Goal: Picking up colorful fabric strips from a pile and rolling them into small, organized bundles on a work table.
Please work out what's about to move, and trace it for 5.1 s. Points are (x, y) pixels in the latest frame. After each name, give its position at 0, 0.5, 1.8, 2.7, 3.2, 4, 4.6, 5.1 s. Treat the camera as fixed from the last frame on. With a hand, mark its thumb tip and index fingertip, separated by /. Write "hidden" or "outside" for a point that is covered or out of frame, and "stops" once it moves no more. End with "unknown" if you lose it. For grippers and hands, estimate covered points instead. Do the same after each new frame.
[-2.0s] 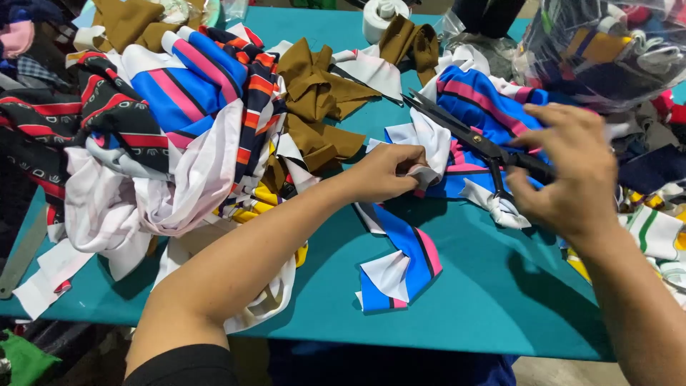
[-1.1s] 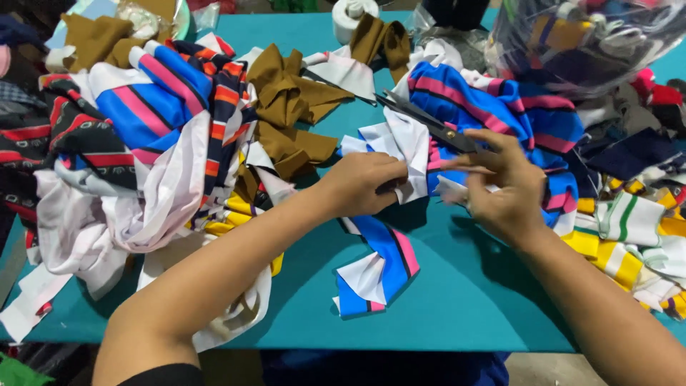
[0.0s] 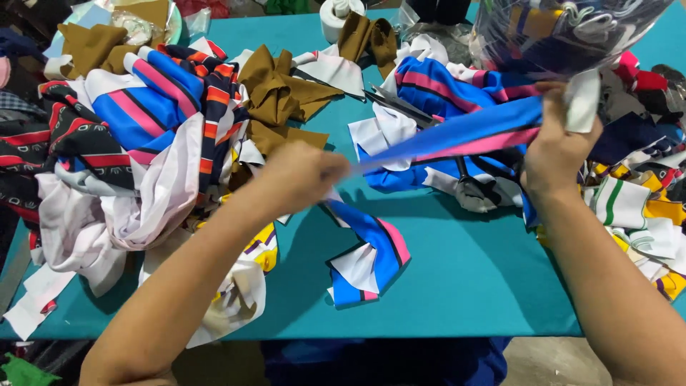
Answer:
blue fabric strip with pink and black stripes: (370, 172) (356, 163) (357, 183) (368, 191) (366, 188) (333, 190) (318, 171) (351, 181)
left hand: (339, 175)/(345, 177) (336, 152)/(328, 150) (349, 179)/(348, 123) (364, 191)/(366, 181) (353, 180)/(358, 174) (273, 133)/(280, 123) (205, 99)/(218, 97) (314, 144)/(315, 147)
right hand: (553, 90)/(560, 86) (477, 126)/(485, 106) (359, 200)/(366, 155) (374, 184)/(373, 181) (372, 207)/(380, 139) (363, 206)/(363, 207) (386, 213)/(383, 208) (380, 189)/(383, 194)

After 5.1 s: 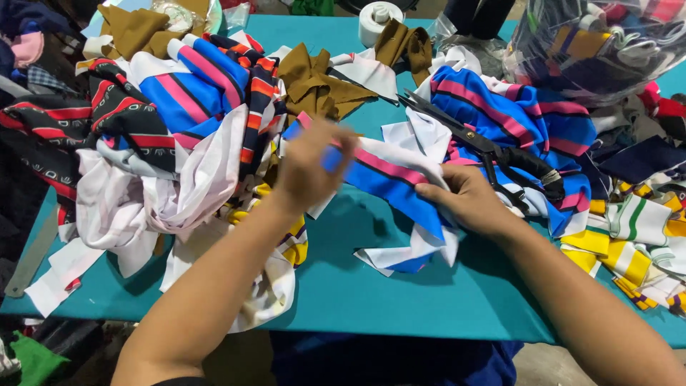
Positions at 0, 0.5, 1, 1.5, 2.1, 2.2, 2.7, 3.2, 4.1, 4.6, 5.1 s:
blue fabric strip with pink and black stripes: (388, 180) (381, 175) (387, 166) (407, 176) (396, 204) (397, 203) (384, 199) (386, 200) (392, 196) (397, 195) (411, 193)
left hand: (357, 141)/(357, 144) (402, 188)/(406, 186) (386, 174)/(384, 121) (394, 185)/(406, 146) (398, 213)/(400, 212) (404, 215)/(404, 211) (379, 200)/(380, 199) (395, 214)/(394, 206) (428, 215)/(432, 204) (418, 194)/(431, 185) (440, 193)/(435, 190)
right hand: (414, 191)/(416, 195) (423, 170)/(418, 171) (432, 169)/(429, 167) (424, 172)/(422, 159) (423, 207)/(418, 192) (424, 204)/(418, 190) (440, 204)/(430, 191) (490, 215)/(504, 188) (528, 208)/(515, 162) (454, 219)/(458, 218) (446, 188)/(450, 156)

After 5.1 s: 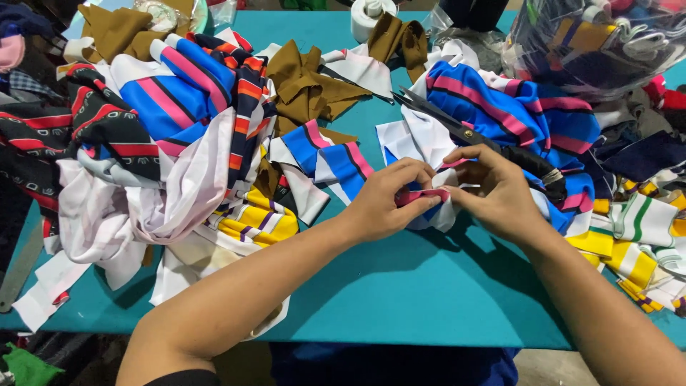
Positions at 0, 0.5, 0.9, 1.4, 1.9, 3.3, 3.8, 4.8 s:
blue fabric strip with pink and black stripes: (407, 196) (408, 186) (408, 189) (424, 184) (449, 162) (449, 166) (444, 166) (447, 171)
left hand: (437, 197)/(432, 193) (419, 187)/(430, 164) (432, 196)/(429, 171) (426, 190)/(418, 182) (386, 180)/(375, 184) (328, 187)/(308, 186) (318, 157)/(311, 157) (316, 181)/(322, 177)
right hand: (444, 190)/(448, 156) (446, 180)/(446, 155) (438, 185)/(440, 153) (499, 145)/(504, 117) (588, 122)/(605, 112) (609, 127)/(600, 115) (596, 140)/(588, 127) (606, 128)/(597, 116)

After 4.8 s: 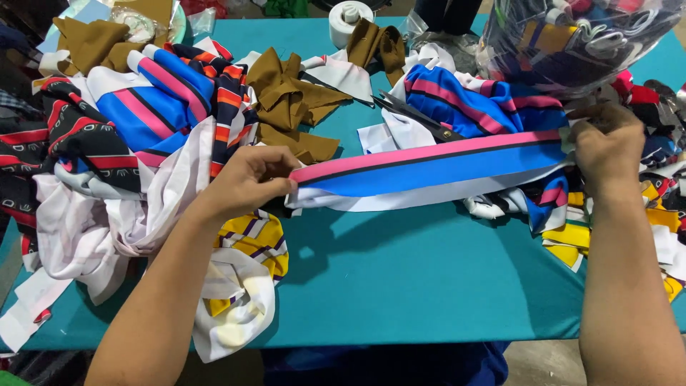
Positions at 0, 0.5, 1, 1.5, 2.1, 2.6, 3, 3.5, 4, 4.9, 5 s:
blue fabric strip with pink and black stripes: (429, 172) (438, 150) (431, 145) (425, 156) (442, 172) (444, 178) (440, 178) (454, 183) (444, 176) (405, 185) (403, 188)
left hand: (299, 186)/(306, 182) (301, 169)/(312, 159) (296, 147)/(286, 149) (283, 162)/(285, 142) (303, 204)/(324, 200) (323, 205)/(327, 187) (315, 199)/(315, 188) (350, 218)/(345, 200) (528, 206)/(536, 174) (363, 187)/(367, 175) (358, 194)/(361, 190)
right hand: (578, 125)/(569, 113) (606, 116)/(602, 94) (595, 116)/(592, 100) (577, 131)/(567, 110) (585, 132)/(585, 107) (599, 127)/(596, 103) (599, 127)/(592, 102) (595, 131)/(587, 110) (591, 132)/(586, 111) (375, 192)/(352, 171) (373, 197)/(351, 171)

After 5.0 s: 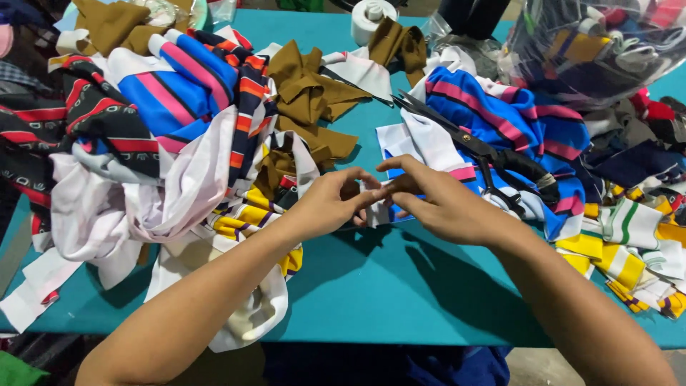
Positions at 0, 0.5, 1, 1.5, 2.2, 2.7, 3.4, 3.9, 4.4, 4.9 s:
blue fabric strip with pink and black stripes: (429, 188) (415, 192) (413, 196) (413, 196) (413, 196) (407, 211) (411, 216) (408, 214) (405, 208) (402, 203)
left hand: (379, 192)/(381, 188) (386, 210)/(389, 178) (370, 171)/(391, 195) (360, 155)/(369, 200) (381, 292)/(362, 242) (382, 241)/(357, 216) (371, 195)/(384, 206) (373, 224)/(363, 210) (352, 220)/(354, 213) (355, 201)/(362, 186)
right hand: (397, 195)/(374, 168) (401, 229)/(396, 226) (330, 230)/(356, 243) (332, 239)/(345, 242) (345, 280)/(356, 279) (384, 276)/(350, 231) (484, 186)/(477, 178) (452, 182)/(456, 170) stops

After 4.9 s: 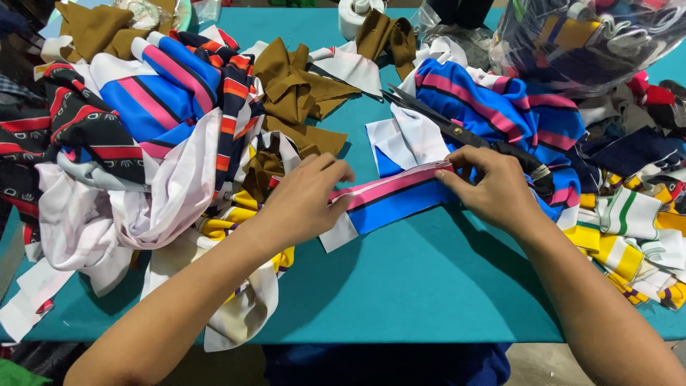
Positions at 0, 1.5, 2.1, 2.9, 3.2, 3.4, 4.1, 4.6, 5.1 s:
blue fabric strip with pink and black stripes: (391, 200) (396, 189) (402, 208) (407, 184) (408, 211) (404, 210) (403, 203) (400, 198) (396, 202)
left hand: (344, 199)/(351, 184) (433, 192)/(416, 180) (435, 191)/(469, 171) (340, 169)/(353, 157) (349, 198)/(363, 178) (340, 193)/(351, 182) (348, 205)/(357, 202) (337, 198)/(341, 193) (338, 216)/(349, 185)
right hand: (444, 171)/(443, 163) (450, 173)/(438, 157) (431, 208)/(430, 161) (454, 192)/(445, 181) (453, 210)/(436, 190) (455, 209)/(434, 190) (459, 195)/(441, 184) (466, 192)/(447, 183) (458, 193)/(476, 205)

